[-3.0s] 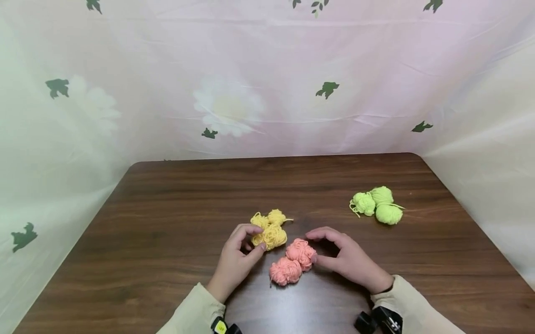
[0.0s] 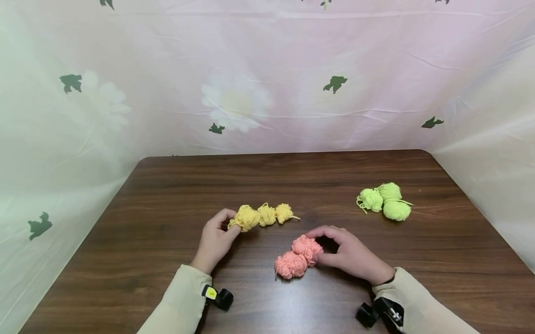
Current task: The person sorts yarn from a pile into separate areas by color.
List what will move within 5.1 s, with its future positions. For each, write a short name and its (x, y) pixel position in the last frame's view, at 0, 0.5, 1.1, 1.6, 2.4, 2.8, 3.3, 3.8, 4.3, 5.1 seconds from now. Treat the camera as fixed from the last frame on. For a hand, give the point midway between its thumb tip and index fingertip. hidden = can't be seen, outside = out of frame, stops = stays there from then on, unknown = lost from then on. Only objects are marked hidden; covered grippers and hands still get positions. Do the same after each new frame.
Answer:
large yellow yarn bundle: (245, 218) (220, 209) (189, 198) (184, 199) (187, 204) stops
left hand: (242, 225) (214, 217) (184, 207) (175, 204) (172, 198) (186, 201) (210, 207) (219, 208) (231, 211) (248, 211)

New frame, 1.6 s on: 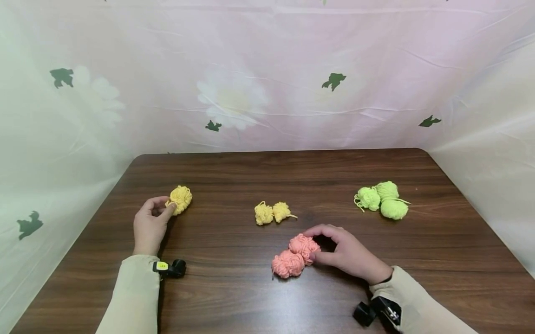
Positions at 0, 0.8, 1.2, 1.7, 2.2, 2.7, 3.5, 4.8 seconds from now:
left hand: (171, 202) (167, 196) (182, 200) (206, 206) (216, 207) (228, 209) (245, 210) (266, 213)

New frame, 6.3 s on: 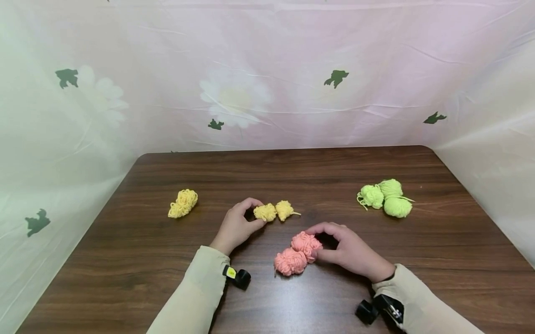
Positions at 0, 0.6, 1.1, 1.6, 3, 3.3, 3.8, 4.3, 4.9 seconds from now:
medium yellow yarn ball: (266, 212) (263, 209) (253, 199) (242, 190) (183, 180) (167, 181) (161, 190) (166, 195) (170, 197)
left hand: (268, 216) (265, 214) (256, 201) (242, 192) (180, 182) (165, 183) (158, 192) (162, 196) (165, 195)

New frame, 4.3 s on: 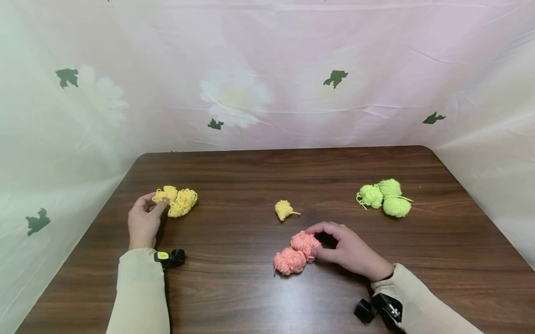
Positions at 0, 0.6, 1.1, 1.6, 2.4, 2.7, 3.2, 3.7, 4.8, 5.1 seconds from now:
left hand: (162, 195) (165, 195) (163, 194) (159, 182) (189, 175) (204, 176) (219, 180) (228, 184) (255, 203) (259, 203)

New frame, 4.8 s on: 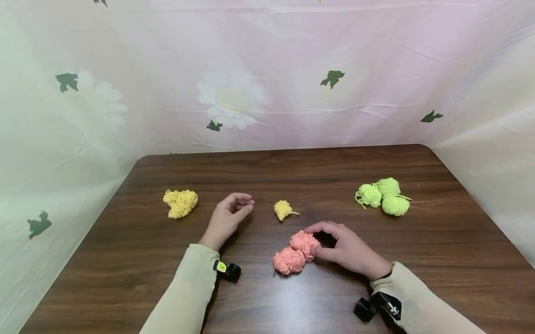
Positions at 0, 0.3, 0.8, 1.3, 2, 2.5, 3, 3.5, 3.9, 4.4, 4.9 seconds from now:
small yellow yarn ball: (283, 210) (283, 210) (283, 210) (282, 208) (278, 204) (263, 194) (238, 184) (205, 179) (184, 182) (168, 184) (154, 189)
left hand: (254, 203) (258, 203) (279, 207) (289, 207) (285, 205) (268, 194) (240, 182) (206, 177) (183, 180) (165, 183) (153, 188)

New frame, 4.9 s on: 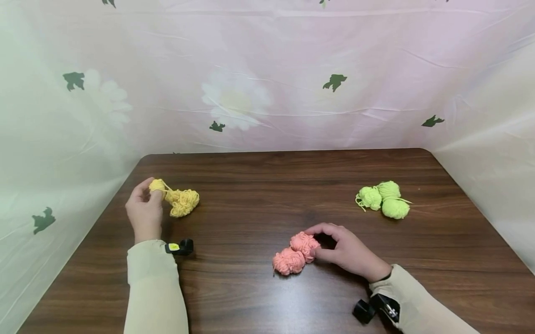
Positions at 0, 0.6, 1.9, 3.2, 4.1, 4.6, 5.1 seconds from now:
small yellow yarn ball: (157, 187) (156, 193) (168, 202) hidden (170, 206) stops
left hand: (155, 186) (154, 192) (165, 200) (200, 192) (235, 207) (259, 221) (284, 247)

